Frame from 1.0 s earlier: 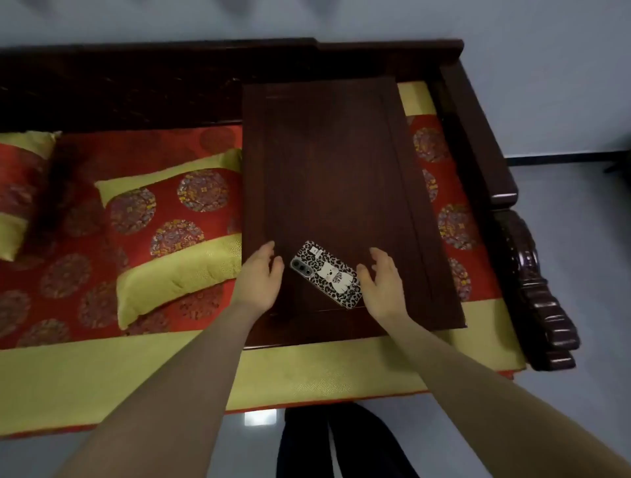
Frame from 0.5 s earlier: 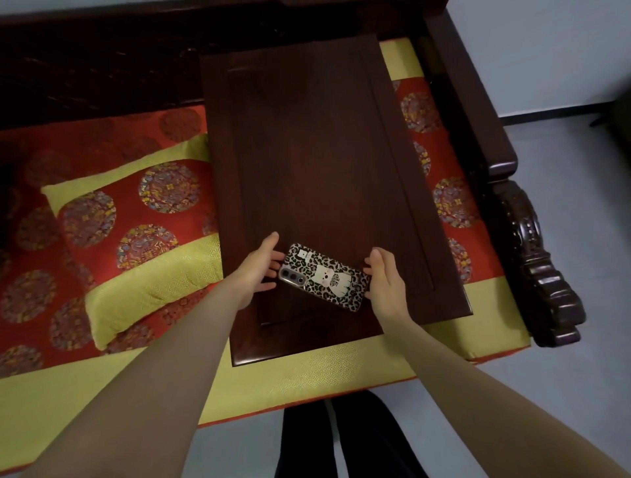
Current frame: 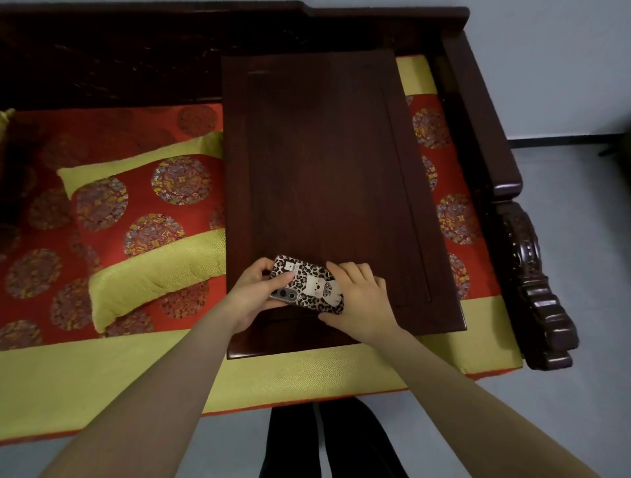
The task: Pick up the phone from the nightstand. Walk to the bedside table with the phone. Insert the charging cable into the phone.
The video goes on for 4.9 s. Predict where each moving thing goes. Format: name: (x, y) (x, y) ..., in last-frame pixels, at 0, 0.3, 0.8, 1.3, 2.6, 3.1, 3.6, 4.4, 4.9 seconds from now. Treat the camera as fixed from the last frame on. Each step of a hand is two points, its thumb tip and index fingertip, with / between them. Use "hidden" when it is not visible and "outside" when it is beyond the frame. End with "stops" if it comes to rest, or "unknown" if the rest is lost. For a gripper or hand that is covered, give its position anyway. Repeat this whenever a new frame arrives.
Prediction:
phone in leopard-print case: (307, 285) (250, 311) outside outside outside outside outside outside outside
left hand: (294, 275)/(287, 274) (215, 305)/(225, 302) outside outside unknown
right hand: (318, 317)/(328, 264) (281, 336)/(265, 278) outside outside outside outside outside outside outside

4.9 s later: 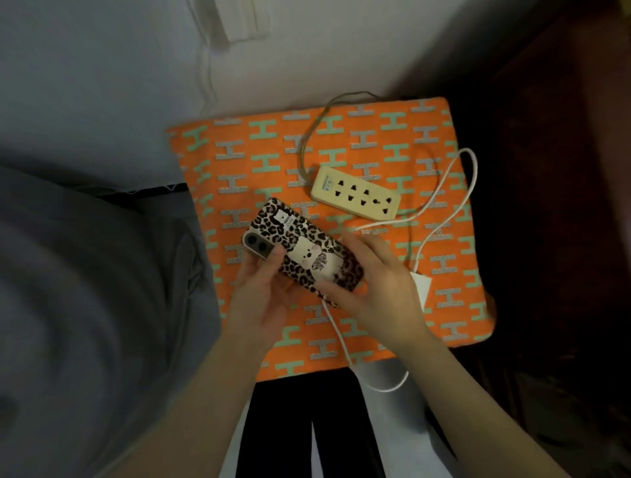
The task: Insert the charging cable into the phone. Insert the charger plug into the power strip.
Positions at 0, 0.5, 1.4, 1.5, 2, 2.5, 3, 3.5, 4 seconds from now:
phone in leopard-print case: (303, 250) (280, 249) (278, 251) (279, 250) (282, 242) (272, 246) (276, 258) stops
white charger plug: (420, 290) (420, 290) (420, 290) (420, 290) (420, 290) (407, 287) (411, 178) (370, 182) (361, 185)
white charging cable: (380, 224) (380, 224) (353, 226) (354, 225) (355, 224) (338, 226) (325, 232) (317, 233) (314, 232)
left hand: (284, 247)/(285, 233) (253, 244)/(265, 233) (253, 246)/(264, 235) (253, 246)/(260, 233) (261, 235)/(263, 220) (264, 226)/(252, 227) (332, 204)/(337, 158) (330, 209)/(328, 167) (332, 206)/(328, 172)
right hand: (320, 277)/(341, 234) (367, 274)/(369, 270) (337, 276)/(334, 268) (340, 276)/(338, 267) (337, 283)/(340, 275) (373, 300)/(421, 268) (396, 177)/(413, 161) (358, 192)/(370, 168) (349, 185)/(361, 181)

